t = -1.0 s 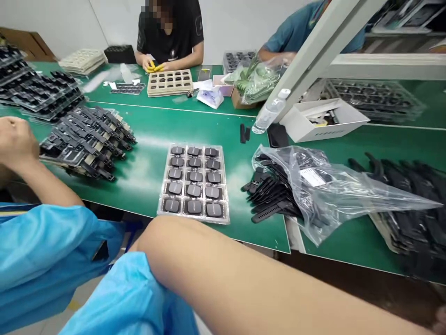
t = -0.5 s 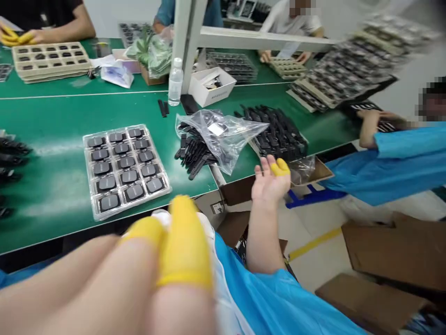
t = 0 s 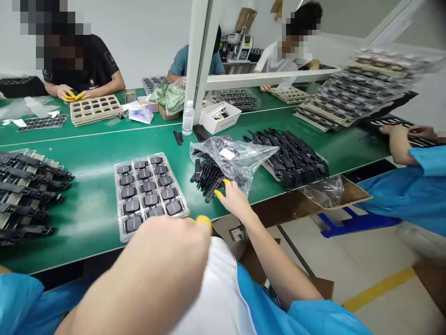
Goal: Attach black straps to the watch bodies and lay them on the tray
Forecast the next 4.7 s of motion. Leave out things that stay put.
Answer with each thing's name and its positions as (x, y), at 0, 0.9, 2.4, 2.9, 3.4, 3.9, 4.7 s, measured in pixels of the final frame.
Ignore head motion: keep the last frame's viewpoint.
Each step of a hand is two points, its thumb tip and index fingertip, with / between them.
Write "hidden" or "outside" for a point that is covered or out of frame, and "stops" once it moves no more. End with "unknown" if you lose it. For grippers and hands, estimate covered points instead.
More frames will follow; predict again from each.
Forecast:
black watch body: (156, 159) (159, 157) (174, 154) (173, 155) (171, 152) (150, 137) (174, 155)
pair of black straps: hidden (211, 167) (184, 164) (184, 165) (183, 162) (164, 155) (177, 165)
right hand: (216, 191)/(220, 182) (207, 154)/(208, 160) (176, 150)/(177, 161) (176, 150)/(177, 162) (178, 148)/(177, 159) (173, 158)/(176, 165) (173, 157)/(175, 162)

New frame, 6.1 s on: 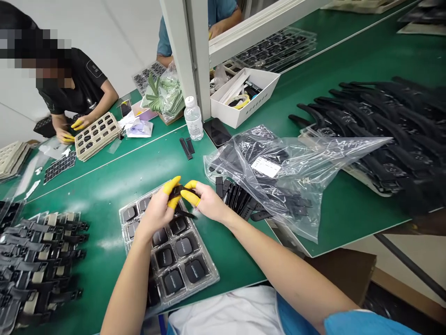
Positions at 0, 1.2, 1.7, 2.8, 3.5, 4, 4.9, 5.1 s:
black watch body: (176, 192) (163, 194) stops
black watch body: (145, 204) (146, 202) (173, 205) (176, 206) (129, 196) (175, 205) (173, 204) (163, 204)
pair of black straps: (185, 205) (147, 198) stops
pair of black straps: hidden (212, 181) (175, 221) (177, 217) (147, 204) (177, 217) (177, 219) (168, 206)
left hand: (175, 196)/(178, 178) (145, 205)/(144, 205) (175, 208)/(182, 195) (174, 210)/(181, 198) (136, 192)/(138, 193) (173, 208)/(183, 195) (176, 211)/(180, 193) (161, 208)/(164, 190)
right hand: (180, 193)/(184, 195) (212, 184)/(212, 180) (173, 212)/(178, 214) (175, 205)/(183, 210) (175, 209)/(182, 217) (174, 212)/(179, 213) (175, 205)/(181, 208) (181, 206)/(186, 210)

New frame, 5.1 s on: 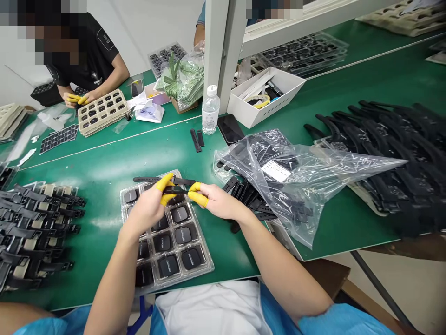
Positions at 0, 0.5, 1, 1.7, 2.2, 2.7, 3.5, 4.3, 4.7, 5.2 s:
black watch body: (169, 190) (173, 196) (151, 190) stops
black watch body: (130, 196) (130, 196) hidden hidden (131, 196) (154, 189) (181, 194) (181, 195) (129, 181) (180, 199)
pair of black straps: (181, 191) (178, 198) (162, 191) (148, 190) stops
pair of black straps: hidden hidden hidden (206, 184) (214, 174) (202, 182) (191, 206) (193, 208) (156, 192) (185, 215)
left hand: (167, 194)/(172, 176) (158, 202)/(171, 189) (132, 196)/(145, 195) (139, 186)/(135, 186) (130, 199)/(130, 196) (166, 188)/(162, 184) (179, 199)/(191, 186) (184, 201)/(189, 188) (145, 178)/(144, 177) (179, 201)/(193, 187)
right hand: (189, 195)/(192, 199) (182, 201)/(188, 213) (216, 187)/(223, 188) (211, 181)/(200, 169) (209, 177)/(214, 163) (207, 176)/(210, 174) (185, 198)/(188, 203) (186, 195)/(191, 200) (183, 202)/(188, 207) (184, 203)/(189, 206)

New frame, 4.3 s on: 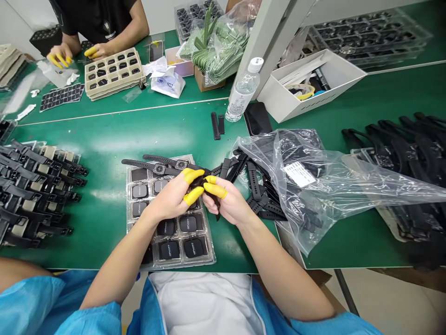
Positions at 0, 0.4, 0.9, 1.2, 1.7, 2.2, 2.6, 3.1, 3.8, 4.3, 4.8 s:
black watch body: (199, 182) (142, 156) (198, 186) (200, 184) (200, 186) (159, 179) (136, 176) stops
black watch body: (184, 184) (184, 184) (184, 184) (184, 184) (184, 184) (184, 184) (184, 184) (185, 186) (195, 178) (196, 184) (196, 184)
pair of black straps: (214, 199) (172, 175) (202, 205) (205, 196) (205, 204) (179, 183) (148, 176) (133, 174) stops
pair of black straps: hidden hidden hidden hidden hidden hidden (224, 169) (222, 170) (209, 202) stops
left hand: (198, 189)/(205, 176) (160, 156)/(157, 155) (191, 188)/(211, 176) (196, 188)/(211, 173) (198, 193)/(210, 178) (146, 180)/(153, 176) (125, 173)/(128, 171) (180, 190)/(178, 189) (193, 184)/(198, 172) (187, 188)/(206, 176) (190, 187)/(205, 179)
right hand: (203, 183)/(205, 189) (196, 189)/(200, 195) (199, 192)/(202, 195) (203, 186)/(207, 190) (200, 188)/(204, 193) (204, 183)/(202, 179) (223, 173)/(228, 159) (224, 171)/(228, 166) (200, 189)/(199, 192) (198, 193)/(196, 198) (200, 189)/(201, 194)

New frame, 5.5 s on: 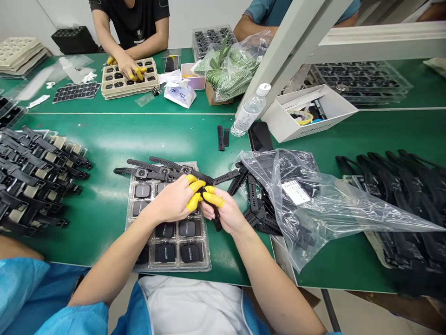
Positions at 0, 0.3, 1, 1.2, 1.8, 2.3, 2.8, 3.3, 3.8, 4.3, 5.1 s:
black watch body: (201, 191) (195, 188) (183, 172) (202, 191) (203, 191) (204, 191) (201, 184) (183, 191) (187, 186) stops
black watch body: (163, 188) (163, 188) (163, 188) (163, 188) (163, 188) (163, 188) (164, 188) (164, 188) (165, 189) (166, 190) (199, 190)
pair of black straps: (215, 211) (213, 204) (196, 197) (206, 210) (206, 209) (206, 203) (210, 185) (194, 194) (195, 189) stops
pair of black straps: hidden hidden hidden hidden hidden hidden hidden hidden (225, 176) (227, 175) (211, 209)
left hand: (197, 197)/(205, 187) (200, 192)/(202, 184) (189, 173)/(186, 164) (197, 190)/(212, 183) (195, 191)/(211, 182) (199, 195)/(213, 183) (196, 192)/(207, 172) (164, 182)/(171, 183) (163, 191)/(161, 191) (163, 190)/(161, 191) (192, 193)/(210, 183)
right hand: (203, 192)/(206, 200) (207, 189)/(205, 197) (205, 190)/(207, 194) (201, 195)/(202, 202) (205, 193)/(206, 200) (206, 191)/(208, 196) (205, 193)/(204, 193) (206, 193)/(203, 192) (234, 181)/(232, 168) (236, 176)/(239, 174) (202, 196)/(202, 202)

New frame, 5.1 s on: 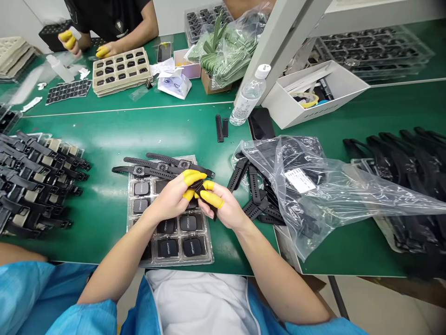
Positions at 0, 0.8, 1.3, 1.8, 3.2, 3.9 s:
black watch body: (197, 185) (198, 185) (133, 154) (195, 186) (165, 186) (162, 184)
pair of black straps: (211, 204) (213, 203) (165, 172) (198, 206) (173, 187) (169, 186)
left hand: (191, 189)/(208, 177) (194, 191)/(204, 177) (150, 155)/(146, 155) (188, 189)/(207, 177) (141, 181)/(149, 183) (136, 194)/(136, 192)
right hand: (200, 191)/(201, 197) (201, 186)/(204, 193) (197, 189)/(198, 198) (196, 191)/(200, 197) (189, 193)/(188, 196) (243, 169)/(250, 164)

